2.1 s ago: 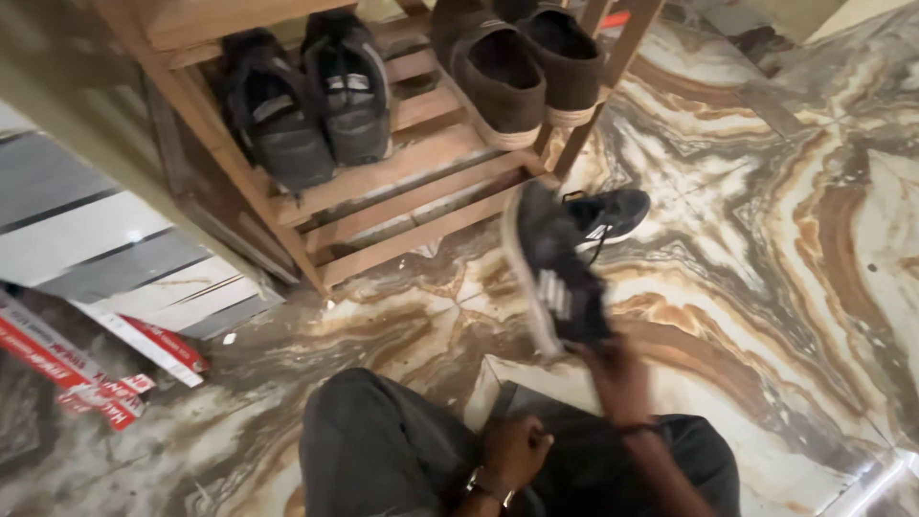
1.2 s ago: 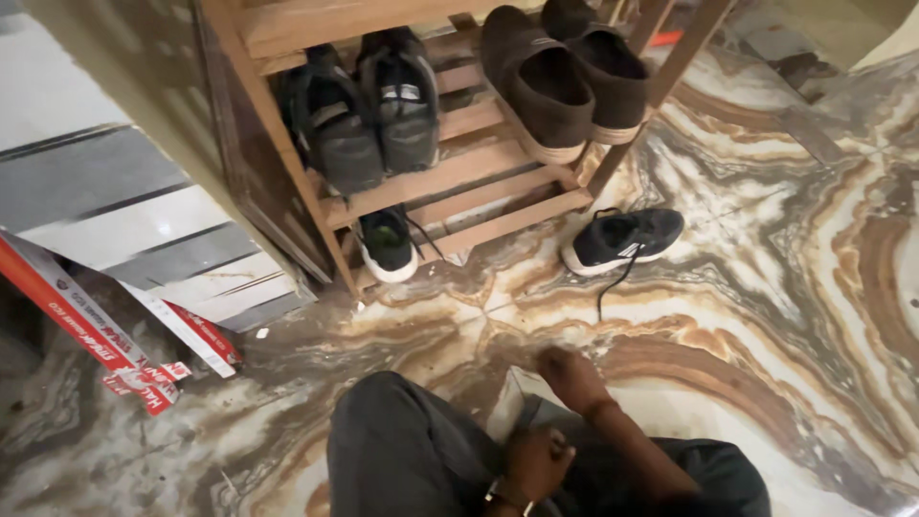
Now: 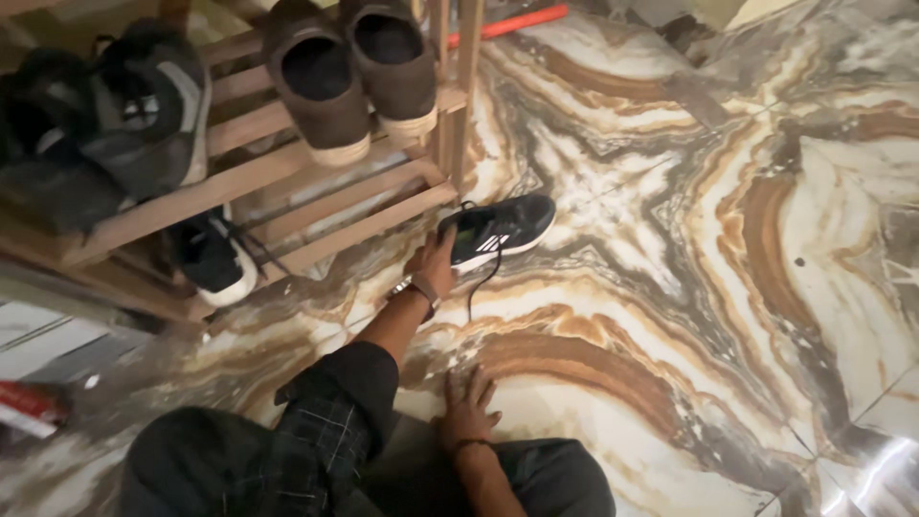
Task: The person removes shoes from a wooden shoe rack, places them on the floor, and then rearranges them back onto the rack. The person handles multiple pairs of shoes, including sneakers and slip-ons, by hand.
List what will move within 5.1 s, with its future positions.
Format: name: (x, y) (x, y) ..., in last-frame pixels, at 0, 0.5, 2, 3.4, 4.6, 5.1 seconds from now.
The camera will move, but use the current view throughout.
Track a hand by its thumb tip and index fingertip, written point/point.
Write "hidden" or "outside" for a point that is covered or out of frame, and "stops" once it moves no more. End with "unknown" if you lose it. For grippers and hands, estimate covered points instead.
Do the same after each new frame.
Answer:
black sneaker with white stripes: (497, 231) (448, 299) (279, 229) stops
brown slip-on shoe: (316, 82) (316, 82) (316, 82) (352, 208) (332, 193) (332, 193)
left hand: (451, 272)/(450, 231) (432, 348)/(413, 339) (427, 463)/(416, 456) (423, 455)/(413, 450) (418, 438)/(413, 431) (424, 126)/(403, 51)
right hand: (434, 419)/(451, 369) (433, 417)/(448, 369) (421, 379)/(440, 361) (340, 272)/(362, 260) (433, 421)/(435, 378) (435, 420)/(438, 375)

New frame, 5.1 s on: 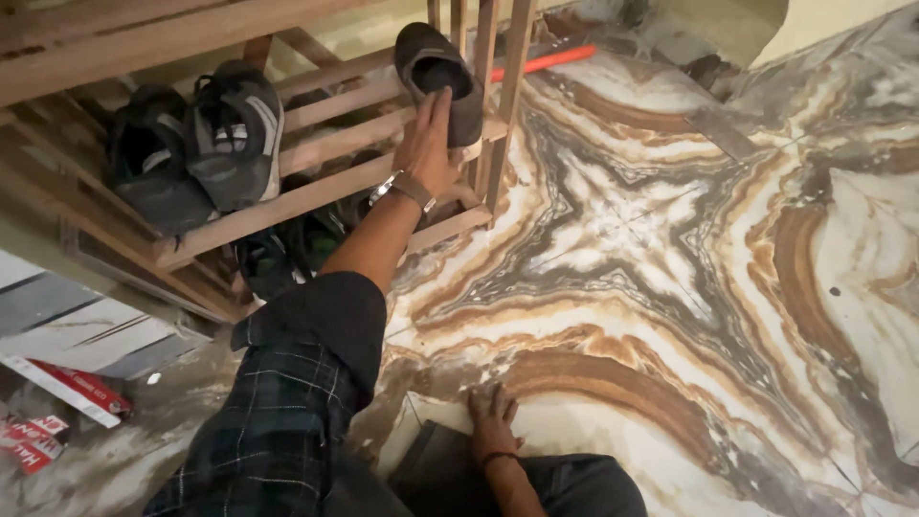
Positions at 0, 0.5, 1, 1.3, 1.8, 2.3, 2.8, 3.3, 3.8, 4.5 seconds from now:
black sneaker with white stripes: (319, 237) (319, 237) (319, 237) (319, 237) (319, 237) (319, 237) (310, 259) (368, 319) (416, 105) (424, 76)
brown slip-on shoe: (438, 83) (498, 268) (470, 307) (427, 186) (429, 193) stops
left hand: (460, 149)/(444, 83) (510, 346)/(506, 324) (472, 349)/(473, 334) (458, 269)/(445, 209) (425, 471)/(417, 452) (444, 482)/(439, 467) (418, 461)/(426, 443) (438, 469)/(433, 453) (447, 468)/(439, 451) (446, 466)/(438, 448)
right hand: (466, 437)/(468, 391) (457, 441)/(463, 393) (457, 443)/(465, 394) (455, 449)/(465, 392) (468, 437)/(469, 389) (402, 410)/(411, 376) (294, 291)/(306, 254) (388, 385)/(407, 359) (436, 170)/(460, 160) (437, 346)/(455, 314)

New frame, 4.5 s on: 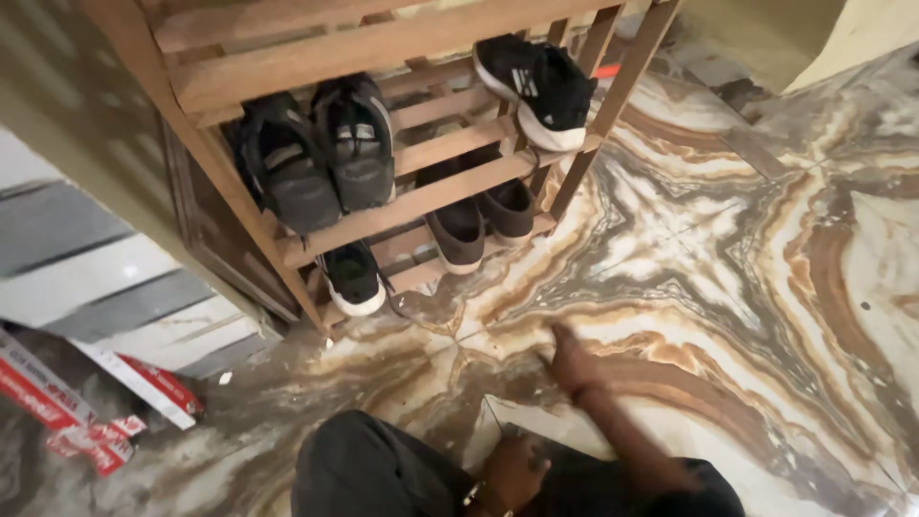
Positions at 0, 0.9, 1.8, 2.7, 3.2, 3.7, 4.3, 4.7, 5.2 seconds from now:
black sneaker with white stripes: (353, 277) (352, 265) (488, 142) (470, 104) stops
dark gray athletic shoe: (355, 142) (355, 142) (355, 142) (355, 142) (355, 142) (356, 129) (470, 353) (400, 277) (414, 237)
left hand: (548, 463)/(534, 446) (383, 287)/(361, 263) (513, 226)/(503, 226) (534, 439)/(520, 426) (543, 461)/(533, 456) (551, 449)/(541, 445) (575, 483)/(568, 462) (573, 476)/(561, 457) (571, 475)/(555, 456)
right hand: (531, 347)/(549, 316) (513, 419)/(520, 384) (514, 423)/(521, 385) (516, 427)/(520, 386) (490, 344)/(499, 322) (332, 180)/(365, 155) (504, 430)/(504, 403) (417, 315)/(423, 289) (478, 342)/(486, 315)

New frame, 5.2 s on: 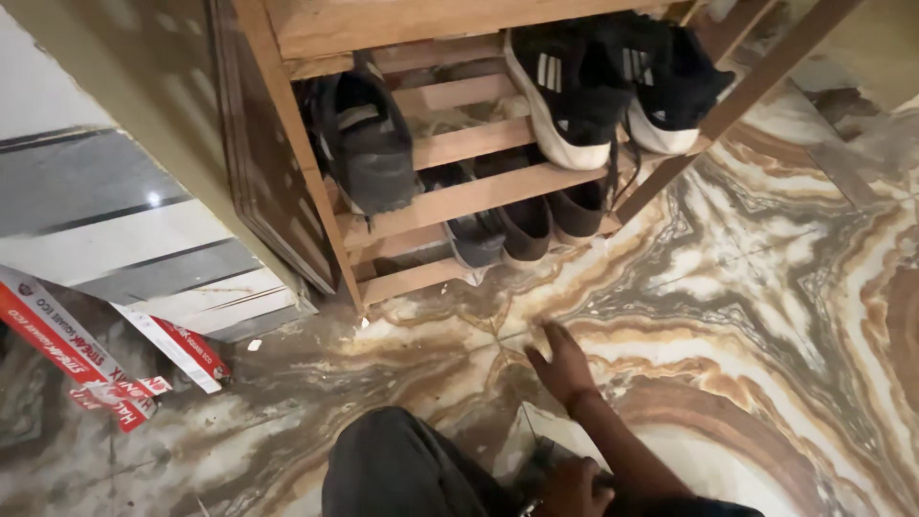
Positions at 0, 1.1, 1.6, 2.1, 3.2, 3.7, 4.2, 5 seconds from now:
brown slip-on shoe: (523, 223) (523, 223) (523, 223) (523, 223) (523, 223) (523, 242) (585, 358) (357, 148)
dark gray athletic shoe: (362, 138) (365, 140) (520, 381) (400, 270) (392, 255) stops
left hand: (611, 493)/(594, 471) (441, 212)/(409, 184) (533, 481)/(509, 476) (431, 311)/(412, 305) (581, 456)/(572, 438) (572, 443)/(555, 421) (575, 457)/(563, 443) (585, 451)/(577, 430)
right hand: (529, 347)/(540, 320) (578, 448)/(585, 418) (576, 446)/(583, 415) (576, 445)/(583, 413) (568, 391)/(574, 364) (520, 285)/(546, 262) (623, 447)/(641, 451) (360, 200)/(400, 179)

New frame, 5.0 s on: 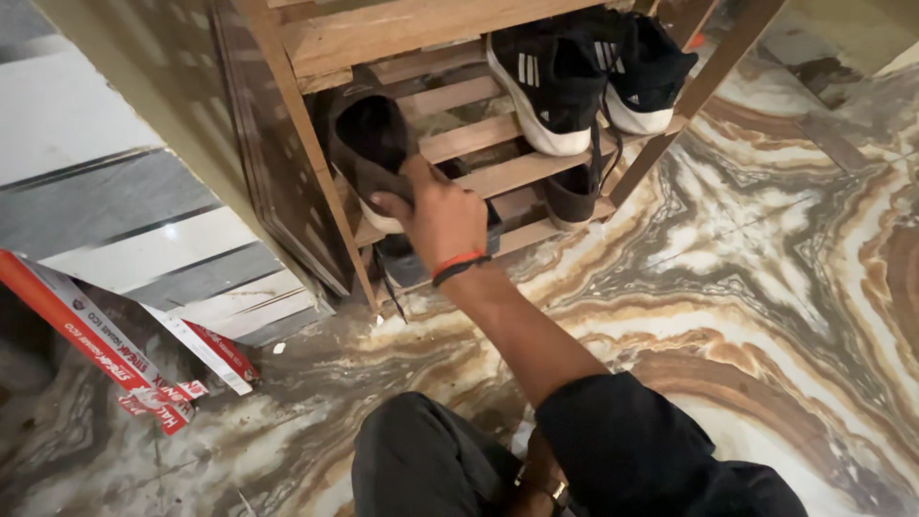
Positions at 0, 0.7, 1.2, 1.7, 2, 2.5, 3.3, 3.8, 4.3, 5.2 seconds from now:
black sneaker with white stripes: (546, 83) (546, 83) (546, 83) (546, 83) (546, 83) (546, 83) (546, 83) (546, 83) (540, 94) (602, 291)
brown slip-on shoe: (570, 191) (570, 191) (570, 191) (577, 188) (584, 228) (572, 302) (452, 117) stops
left hand: (600, 425)/(592, 407) (583, 435)/(572, 427) (577, 364)/(561, 345) (599, 229)/(586, 203) (610, 280)/(588, 266) (604, 427)/(574, 432) (594, 319)/(561, 279) (589, 434)/(579, 420) (605, 422)/(589, 405) (599, 422)/(584, 409)
right hand: (375, 194)/(409, 174) (590, 427)/(601, 392) (587, 428)/(599, 389) (585, 430)/(599, 387) (579, 427)/(594, 386) (586, 428)/(597, 386) (586, 427)/(598, 385) (603, 330)/(617, 308) (545, 132)/(579, 84) (621, 355)/(635, 340)

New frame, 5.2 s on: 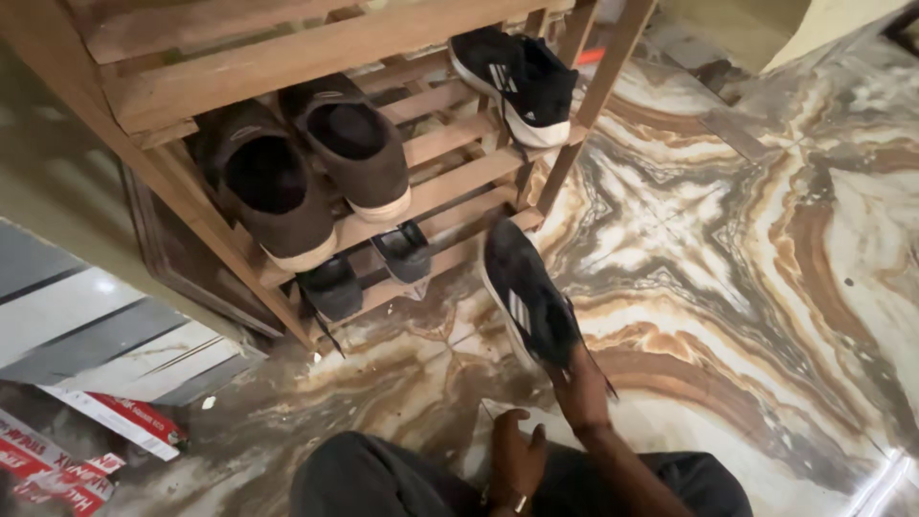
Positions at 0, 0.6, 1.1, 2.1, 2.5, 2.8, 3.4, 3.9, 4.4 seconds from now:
black sneaker with white stripes: (528, 299) (453, 218) stops
black sneaker with white stripes: (517, 86) (517, 86) (517, 86) (531, 76) (602, 271) (560, 296) (501, 200) stops
left hand: (540, 428)/(524, 417) (540, 424)/(523, 411) (523, 427)/(509, 412) (592, 114)/(573, 93) (632, 344)/(608, 334) (589, 348)/(571, 344) (605, 340)/(578, 310) (539, 469)/(533, 460) (557, 462)/(548, 458)
right hand: (550, 361)/(561, 343) (485, 296)/(509, 247) (539, 435)/(539, 385) (538, 441)/(546, 385) (537, 441)/(542, 387) (536, 440)/(543, 386) (537, 442)/(542, 387) (534, 436)/(540, 383) (412, 359)/(411, 317)

